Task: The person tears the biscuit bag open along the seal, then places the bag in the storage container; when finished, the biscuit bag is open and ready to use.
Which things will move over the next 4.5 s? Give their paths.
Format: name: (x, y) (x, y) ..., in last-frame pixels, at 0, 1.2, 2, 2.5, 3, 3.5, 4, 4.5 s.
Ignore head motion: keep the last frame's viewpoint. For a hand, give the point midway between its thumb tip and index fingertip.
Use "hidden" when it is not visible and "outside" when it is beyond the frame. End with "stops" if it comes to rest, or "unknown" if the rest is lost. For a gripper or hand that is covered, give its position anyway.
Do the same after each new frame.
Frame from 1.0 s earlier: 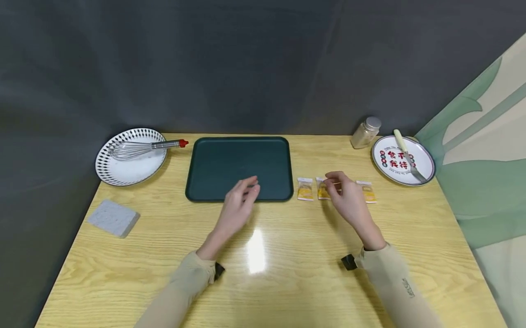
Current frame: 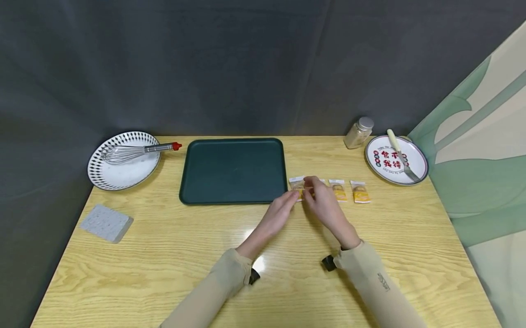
small yellow biscuit packet: (298, 188) (284, 207) (280, 212) (277, 212) (279, 211) (262, 201) (259, 198) (269, 199)
left hand: (305, 193) (287, 193) (287, 197) (286, 197) (286, 196) (271, 188) stops
right hand: (311, 184) (293, 204) (291, 199) (286, 199) (287, 198) (274, 208) (274, 212) (290, 182)

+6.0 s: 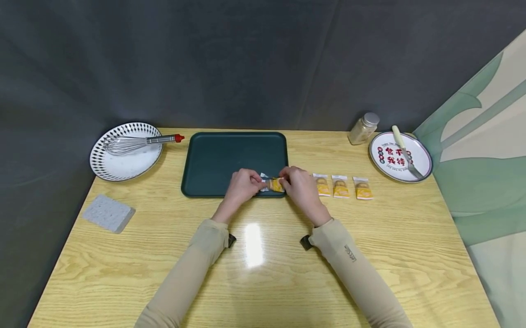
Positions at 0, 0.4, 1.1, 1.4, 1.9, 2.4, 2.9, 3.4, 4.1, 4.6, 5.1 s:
small yellow biscuit packet: (322, 186) (322, 186) (322, 186) (322, 186) (322, 186) (320, 187) (314, 185) (307, 186) (297, 195) (296, 199) (292, 199)
left hand: (271, 184) (270, 183) (274, 174) (292, 174) (317, 183) (321, 185) (314, 186) (307, 186) (299, 183) stops
right hand: (285, 179) (286, 180) (309, 166) (333, 167) (336, 174) (333, 179) (328, 177) (317, 186) (307, 197) (308, 188) (305, 188)

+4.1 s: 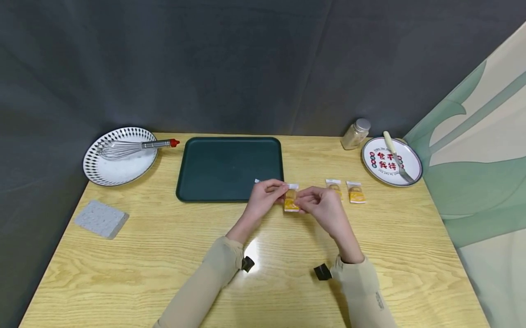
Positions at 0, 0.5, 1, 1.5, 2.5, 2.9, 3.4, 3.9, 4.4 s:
small yellow biscuit packet: (292, 198) (291, 202) (287, 202) (285, 204) (284, 209) (281, 205) (267, 193) (267, 191) (274, 193)
left hand: (294, 187) (294, 190) (292, 190) (292, 189) (291, 196) (290, 192) (272, 183) stops
right hand: (302, 200) (303, 191) (299, 191) (296, 192) (294, 196) (291, 193) (280, 200) (281, 199) (288, 169)

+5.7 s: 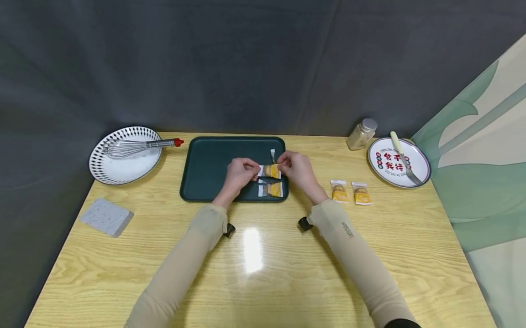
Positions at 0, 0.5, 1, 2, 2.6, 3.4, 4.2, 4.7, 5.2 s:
small yellow biscuit packet: (339, 191) (339, 191) (339, 191) (339, 191) (339, 191) (339, 192) (327, 191) (318, 192) (306, 198)
left hand: (267, 167) (266, 170) (266, 170) (280, 167) (311, 182) (341, 192) (325, 189) (315, 188) (306, 185)
right hand: (286, 165) (284, 166) (283, 166) (306, 156) (342, 170) (352, 183) (338, 181) (329, 190) (316, 198)

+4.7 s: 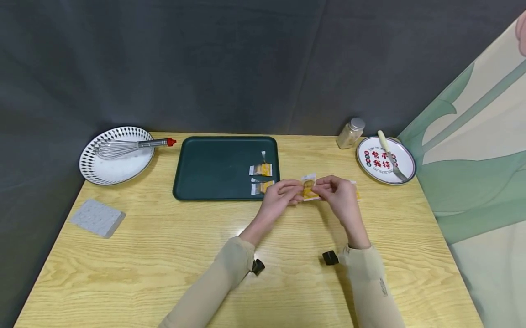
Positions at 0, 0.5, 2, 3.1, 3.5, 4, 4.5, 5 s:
small yellow biscuit packet: (309, 188) (297, 194) (283, 201) (282, 206) (281, 209) (280, 209) (279, 205) (277, 201)
left hand: (306, 185) (297, 182) (292, 188) (290, 193) (291, 195) (290, 195) (289, 193) (286, 187)
right hand: (320, 187) (307, 195) (298, 190) (294, 195) (292, 196) stops

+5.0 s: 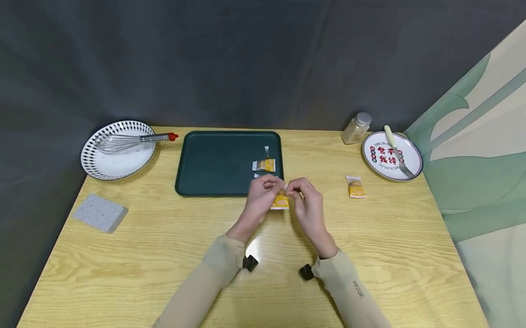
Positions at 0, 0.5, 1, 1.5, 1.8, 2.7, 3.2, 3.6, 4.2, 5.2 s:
small yellow biscuit packet: (280, 199) (271, 186) (269, 189) (254, 183) (243, 183) (234, 183) (236, 183) stops
left hand: (290, 184) (278, 174) (270, 173) (251, 175) (241, 177) (233, 181) (232, 179) (253, 171) (323, 179) (358, 192)
right hand: (292, 192) (284, 202) (288, 174) (275, 176) (260, 178) (251, 178) (256, 175) (297, 163) (363, 171) (366, 179)

